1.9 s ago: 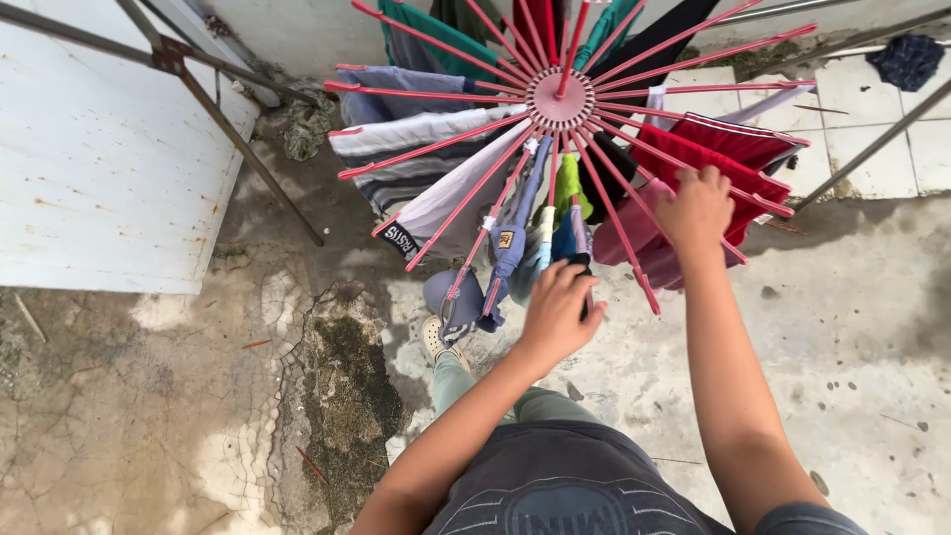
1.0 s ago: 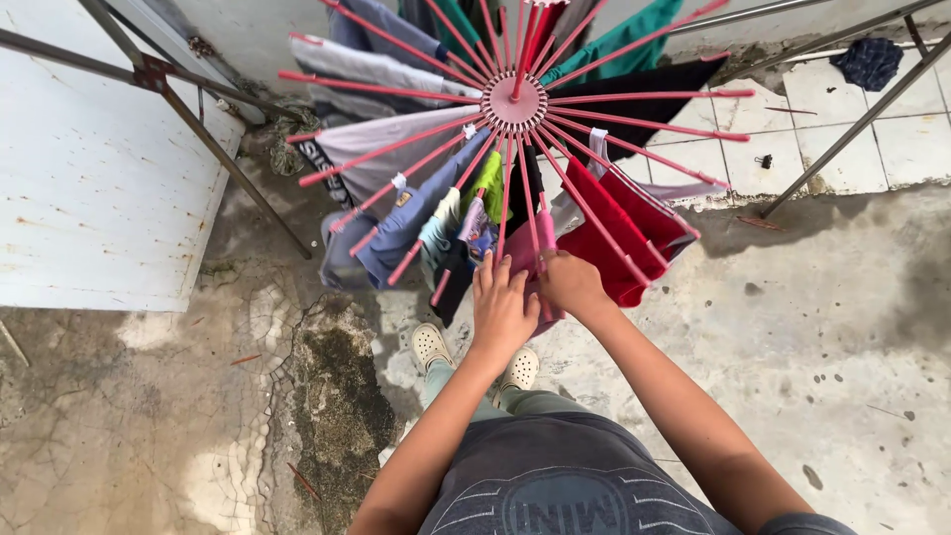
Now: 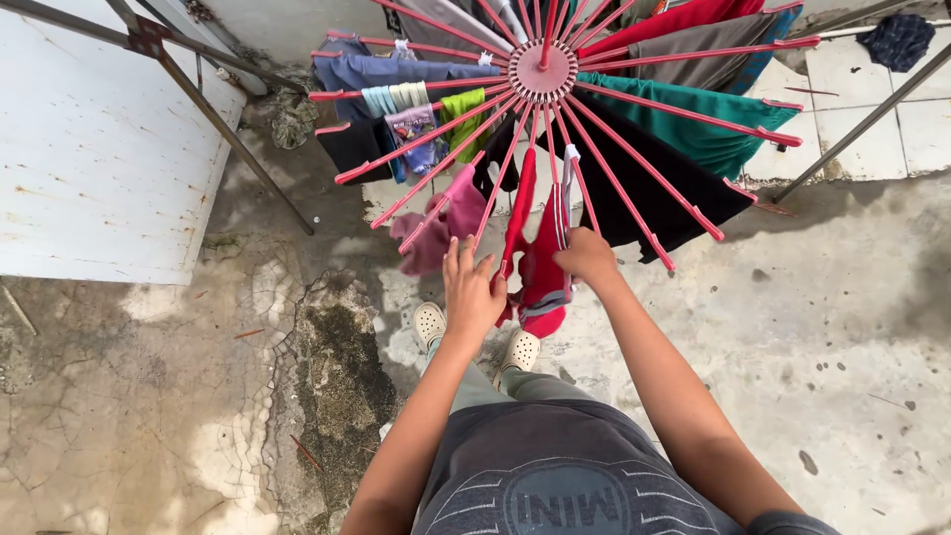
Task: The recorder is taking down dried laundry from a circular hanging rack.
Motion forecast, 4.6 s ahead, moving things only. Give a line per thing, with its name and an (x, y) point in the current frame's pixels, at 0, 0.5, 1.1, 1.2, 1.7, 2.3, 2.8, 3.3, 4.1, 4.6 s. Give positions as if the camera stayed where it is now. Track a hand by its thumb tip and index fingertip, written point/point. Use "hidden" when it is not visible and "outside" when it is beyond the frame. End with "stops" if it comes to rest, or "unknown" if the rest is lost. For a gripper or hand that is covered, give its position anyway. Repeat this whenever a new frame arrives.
pink circular hanging rack: (542, 70) (536, 81) (540, 87) (539, 91) (538, 85) (530, 66) (493, 59) (470, 62) (467, 88) (485, 78)
red garment with striped trim: (547, 260) (522, 257) (522, 259) (518, 261) (481, 266) (440, 233) (390, 183) (337, 148) stops
black garment: (646, 186) (646, 186) (646, 186) (646, 186) (646, 186) (562, 206) (474, 227) (403, 181) (359, 221) (406, 214)
left hand: (498, 279)/(490, 257) (528, 304)/(515, 288) (510, 322)/(503, 298) (510, 317)/(500, 296) (458, 318)/(447, 304) (387, 282)/(383, 273) (371, 245)/(360, 210) (443, 250)/(444, 215) (422, 258)/(426, 260) (447, 255)/(446, 257)
right hand: (555, 260)/(562, 261) (527, 276)/(526, 264) (517, 305)/(517, 268) (520, 307)/(521, 270) (544, 273)/(536, 260) (592, 266)/(601, 253) (527, 264)/(537, 259) (433, 298)/(436, 279) (387, 294)/(381, 290) (436, 309)/(444, 288)

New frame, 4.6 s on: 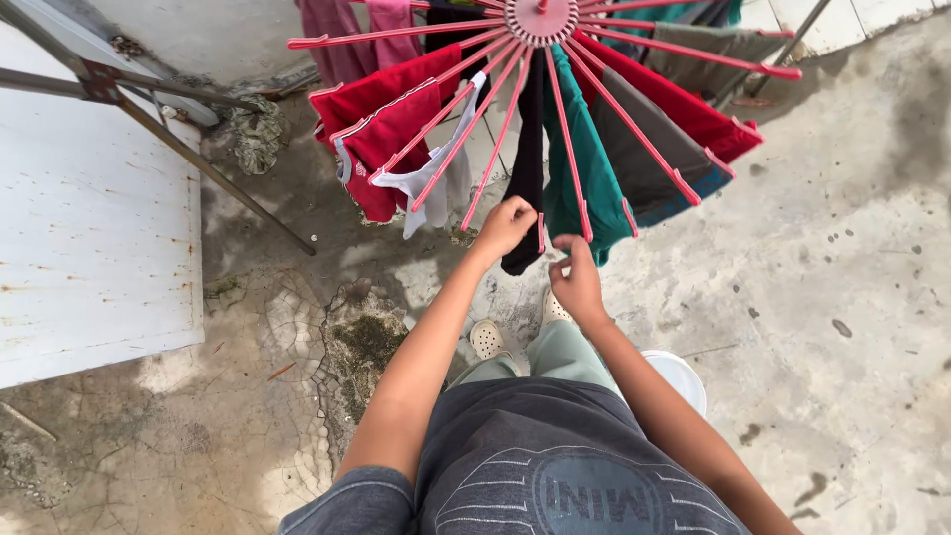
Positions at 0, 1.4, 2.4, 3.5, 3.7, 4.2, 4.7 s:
black garment: (525, 171) (550, 155) (550, 109) (581, 78) (588, 65) (598, 27) (594, 7)
left hand: (536, 213)/(532, 216) (529, 173)/(530, 169) (530, 126)/(520, 126) (561, 109)/(547, 115) (558, 104)/(544, 114) (563, 90)/(548, 72) (544, 64)/(543, 61)
right hand: (553, 265)/(557, 241) (590, 237)/(589, 227) (534, 123)/(533, 120) (555, 90)/(547, 85) (554, 82)/(541, 82) (553, 80)/(545, 78) (549, 83)/(538, 88)

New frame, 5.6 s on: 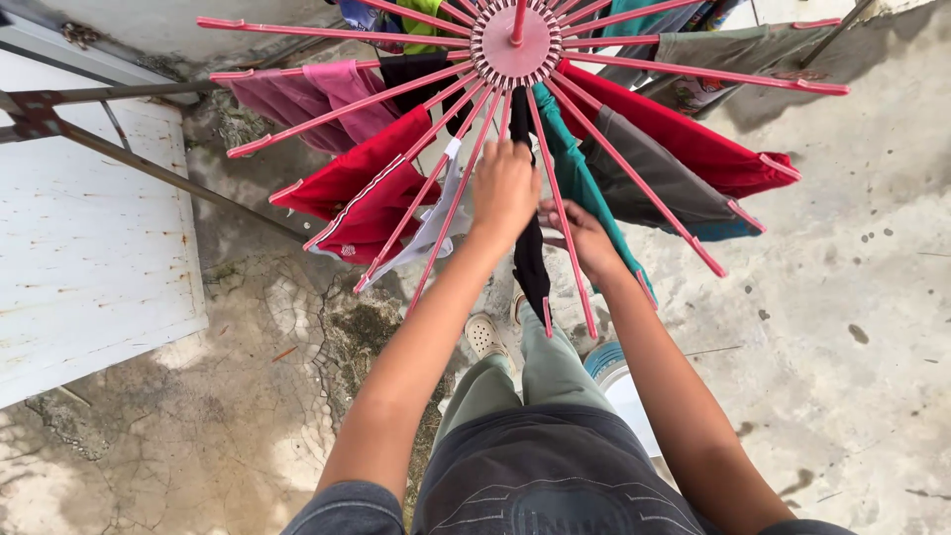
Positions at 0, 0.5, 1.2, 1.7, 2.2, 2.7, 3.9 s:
pink circular hanging rack: (516, 42) (516, 42) (471, 97) (475, 95) (478, 88) (506, 61) (491, 29)
black garment: (528, 223) (494, 370) outside outside stops
left hand: (533, 170)/(520, 159) (521, 213)/(514, 194) (531, 281)/(525, 275) (502, 274)/(488, 248) (460, 260)/(455, 237) (485, 207)/(468, 191) (441, 150)/(435, 145)
right hand: (552, 213)/(540, 206) (538, 222)/(535, 224) (627, 252)/(638, 238) (520, 292)/(526, 284) (494, 293)/(486, 282) (538, 223)/(540, 208) (472, 106)/(477, 101)

